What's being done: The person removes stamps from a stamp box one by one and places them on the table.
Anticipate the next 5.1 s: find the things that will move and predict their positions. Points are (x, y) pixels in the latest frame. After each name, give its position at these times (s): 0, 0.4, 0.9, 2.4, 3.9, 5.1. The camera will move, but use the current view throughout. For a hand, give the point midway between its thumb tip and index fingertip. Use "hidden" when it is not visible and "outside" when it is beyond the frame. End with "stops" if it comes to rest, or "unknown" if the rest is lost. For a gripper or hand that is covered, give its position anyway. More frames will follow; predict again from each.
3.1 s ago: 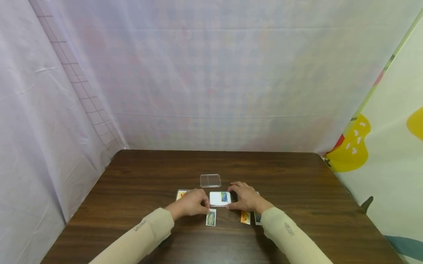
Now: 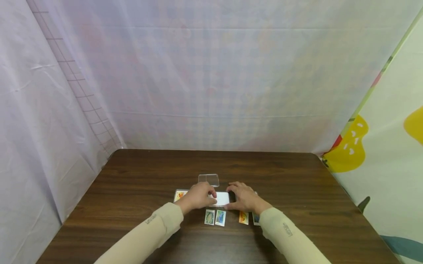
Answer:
clear plastic box lid: (209, 180) (209, 180) (209, 181) (218, 197) (221, 195) (221, 195)
left hand: (221, 198) (210, 179) (209, 178) (219, 195) (201, 191) (188, 194)
right hand: (231, 197) (231, 197) (231, 198) (230, 195) (214, 195) (199, 195)

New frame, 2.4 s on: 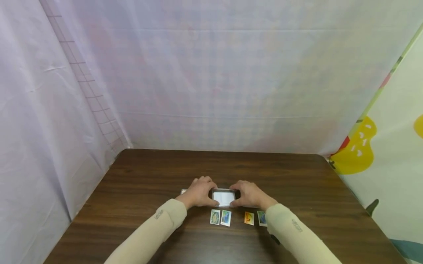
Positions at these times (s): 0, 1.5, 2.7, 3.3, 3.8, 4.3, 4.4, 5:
clear plastic box lid: (184, 192) (192, 197) (189, 196) (189, 196) (164, 189) (161, 188) (157, 186) (157, 186)
left hand: (224, 195) (207, 191) (194, 194) (193, 193) (168, 187) (172, 182) (179, 183) (191, 191)
right hand: (235, 196) (220, 195) (204, 195) stops

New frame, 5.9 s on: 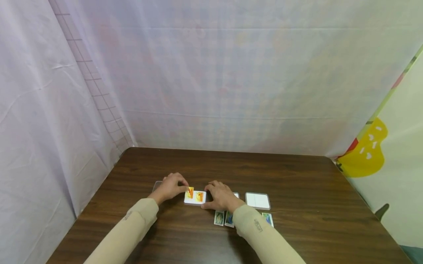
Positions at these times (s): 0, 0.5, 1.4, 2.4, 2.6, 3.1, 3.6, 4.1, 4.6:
yellow and red stamp: (190, 193) (185, 202) (184, 213) stops
yellow and orange stamp: (200, 197) (200, 197) (199, 197) (200, 195) (200, 194) (195, 193) (195, 212) stops
left hand: (195, 187) (190, 196) (204, 191) (203, 190) (203, 189) (199, 188) (200, 206) (196, 198) (172, 185)

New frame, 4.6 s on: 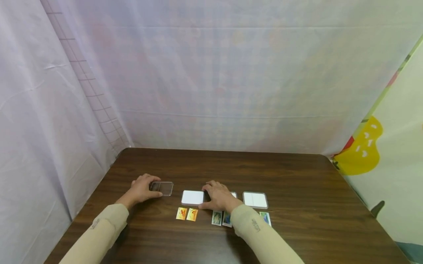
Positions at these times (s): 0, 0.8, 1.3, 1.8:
clear plastic box lid: (161, 188) (166, 186) (187, 191) (192, 196)
left hand: (169, 186) (170, 184) (190, 189) (194, 193)

